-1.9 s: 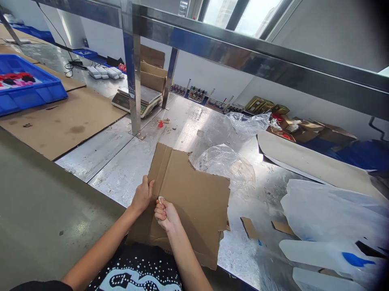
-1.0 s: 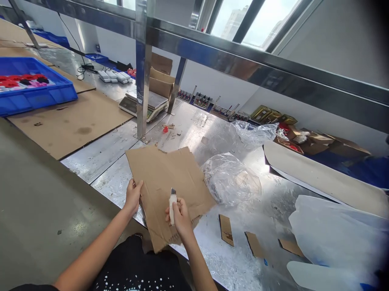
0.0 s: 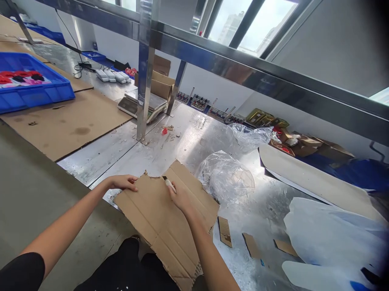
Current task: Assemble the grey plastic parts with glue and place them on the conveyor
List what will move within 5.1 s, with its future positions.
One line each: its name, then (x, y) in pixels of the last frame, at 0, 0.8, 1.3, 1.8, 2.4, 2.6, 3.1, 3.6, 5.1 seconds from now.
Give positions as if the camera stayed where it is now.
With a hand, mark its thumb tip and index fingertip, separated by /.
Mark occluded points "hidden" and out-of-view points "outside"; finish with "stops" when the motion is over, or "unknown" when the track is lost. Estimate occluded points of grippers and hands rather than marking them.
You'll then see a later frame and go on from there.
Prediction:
large brown cardboard sheet: (167, 218) (164, 209) (163, 210) (162, 212) (161, 211) (163, 212) (161, 213) (162, 211) (163, 201)
white utility knife: (170, 186) (180, 167) (180, 166) (177, 165) (178, 170) (180, 173) (177, 173) (178, 179) (167, 204)
left hand: (140, 188)/(143, 184) (176, 152)/(171, 154) (177, 158)/(170, 157) (179, 163)/(167, 161) (176, 170)/(169, 164) (176, 170)/(170, 164) (175, 171)/(168, 165) (173, 173)/(167, 167) (166, 168)/(165, 164)
right hand: (168, 186)/(170, 191) (178, 167)/(181, 171) (180, 169)/(179, 172) (173, 165)/(177, 171) (177, 172)/(178, 175) (179, 176)/(178, 178) (175, 176)/(176, 179) (175, 183)/(177, 185) (166, 208)/(168, 210)

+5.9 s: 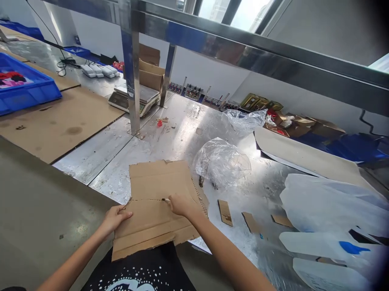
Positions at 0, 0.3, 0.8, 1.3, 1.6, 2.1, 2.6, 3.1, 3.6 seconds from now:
large brown cardboard sheet: (160, 200) (160, 205) (162, 211) (161, 214) (159, 215) (158, 191) (165, 185) (170, 183) (154, 192)
small cut cardboard piece: hidden hidden hidden hidden hidden (155, 240) (176, 234) (191, 232) (192, 203)
white utility knife: (168, 201) (170, 212) (171, 214) (170, 224) (194, 227) (222, 203) stops
left hand: (135, 209)/(135, 208) (134, 217)/(134, 216) (160, 196)/(165, 186) (162, 198)/(166, 187) (158, 198)/(160, 186) (147, 188)/(142, 178) (170, 204)/(179, 195) (180, 193)/(191, 188) (174, 184)/(178, 175)
right hand: (167, 203)/(171, 202) (169, 215)/(172, 214) (169, 216)/(173, 217) (167, 231)/(170, 231) (190, 228)/(190, 233) (170, 240)/(165, 241) (191, 237)/(189, 228) (206, 234)/(198, 220) (187, 179)/(189, 179)

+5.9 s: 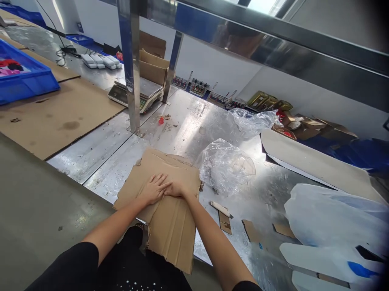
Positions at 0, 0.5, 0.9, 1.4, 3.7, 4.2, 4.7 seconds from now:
small cut cardboard piece: (175, 230) (174, 231) (174, 231) (178, 239) hidden hidden hidden

